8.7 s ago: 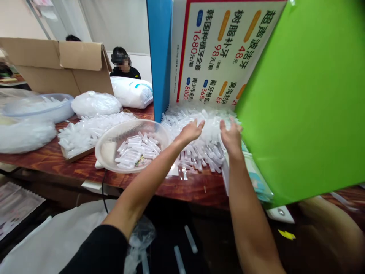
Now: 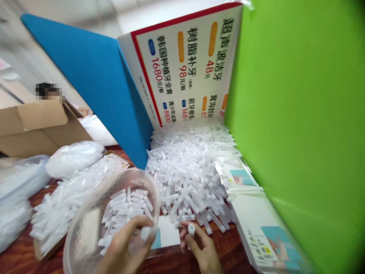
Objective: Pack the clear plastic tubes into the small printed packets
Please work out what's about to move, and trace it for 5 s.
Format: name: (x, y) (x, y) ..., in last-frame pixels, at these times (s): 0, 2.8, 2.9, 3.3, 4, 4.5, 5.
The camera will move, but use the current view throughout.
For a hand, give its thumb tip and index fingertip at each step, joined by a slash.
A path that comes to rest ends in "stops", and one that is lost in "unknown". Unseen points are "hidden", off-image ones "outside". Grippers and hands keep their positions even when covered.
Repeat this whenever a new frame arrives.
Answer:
small printed packet with white and teal card: (165, 233) (175, 246) (181, 252) (182, 270) (163, 271) outside outside
clear plastic tube: (191, 232) hidden hidden hidden (183, 257) (187, 248) (175, 245)
right hand: (188, 234)/(181, 224) (194, 226)/(191, 216) (191, 229)/(192, 219) (189, 255)/(190, 249) (192, 254)/(188, 246) (186, 255)/(182, 231) (174, 250)/(179, 229)

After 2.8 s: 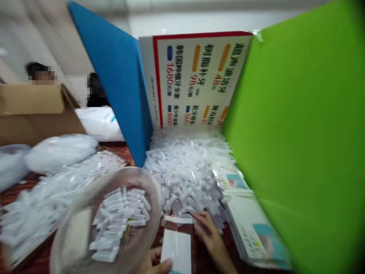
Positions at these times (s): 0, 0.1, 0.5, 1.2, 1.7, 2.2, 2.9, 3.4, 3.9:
small printed packet with white and teal card: (177, 247) (183, 253) (186, 270) (163, 273) outside outside outside (158, 268) outside
clear plastic tube: hidden hidden hidden (185, 258) (189, 249) (179, 245) hidden hidden (124, 239)
right hand: (197, 226)/(192, 217) (194, 229)/(193, 220) (196, 254)/(193, 249) (194, 254)/(190, 247) (188, 255)/(184, 232) (180, 249)/(182, 229) (134, 225)/(130, 223) (133, 235)/(131, 229) (134, 228)/(131, 228)

